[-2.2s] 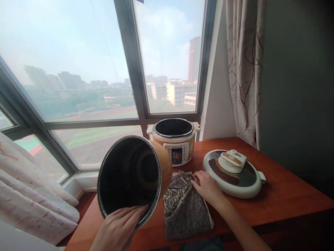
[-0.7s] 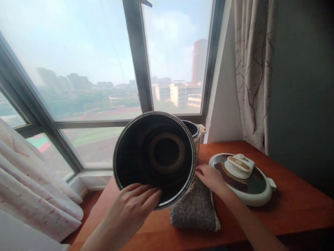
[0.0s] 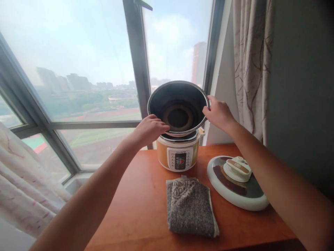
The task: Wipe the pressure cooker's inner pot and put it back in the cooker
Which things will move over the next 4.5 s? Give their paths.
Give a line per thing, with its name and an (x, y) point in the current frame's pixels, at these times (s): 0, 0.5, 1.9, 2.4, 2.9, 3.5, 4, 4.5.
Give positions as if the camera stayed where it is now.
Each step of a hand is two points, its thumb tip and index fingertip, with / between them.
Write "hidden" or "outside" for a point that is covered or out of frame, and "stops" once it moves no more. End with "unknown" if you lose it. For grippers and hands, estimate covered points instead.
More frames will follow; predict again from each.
dark inner pot: (178, 110) (176, 122) (177, 130) (178, 131) (174, 132) stops
white and brown cooker lid: (238, 181) (238, 181) (238, 181) (238, 181) (238, 181) (236, 182) (243, 170) (200, 131)
left hand: (165, 132)/(164, 135) (166, 133)/(165, 134) (162, 133)/(160, 132) (162, 135)/(161, 135) (161, 133)/(160, 134) (152, 132)/(155, 136) (151, 134)/(156, 134) unknown
right hand: (205, 107)/(206, 101) (198, 119)/(196, 116) (195, 131)/(195, 131) (195, 132)/(195, 132) (212, 137)/(211, 133) (228, 163)/(229, 160) (237, 150)/(239, 150) (202, 114)/(205, 111)

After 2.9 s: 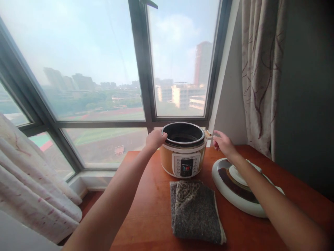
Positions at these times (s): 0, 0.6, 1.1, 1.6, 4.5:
white and brown cooker lid: (241, 186) (243, 186) (251, 174) (210, 133) (185, 132)
left hand: (165, 134)/(164, 134) (156, 132)/(159, 137) (155, 134)/(159, 134) unknown
right hand: (218, 138)/(217, 134) (234, 166)/(235, 163) (244, 153)/(246, 153) (208, 115)/(211, 111) (211, 131)/(212, 135)

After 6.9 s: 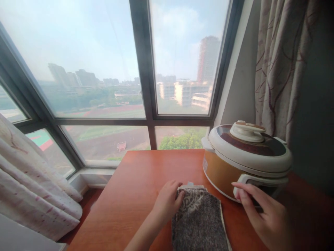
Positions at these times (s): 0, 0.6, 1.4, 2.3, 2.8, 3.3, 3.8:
gray patterned towel: (199, 220) (198, 223) (196, 222) (190, 188) (179, 186) (180, 178) (181, 186)
left hand: (183, 193)/(185, 188) (176, 198)/(180, 189) (171, 196)/(169, 195) (168, 165)/(166, 156) (159, 127)/(155, 119) (164, 145)/(161, 141) (167, 165)/(166, 163)

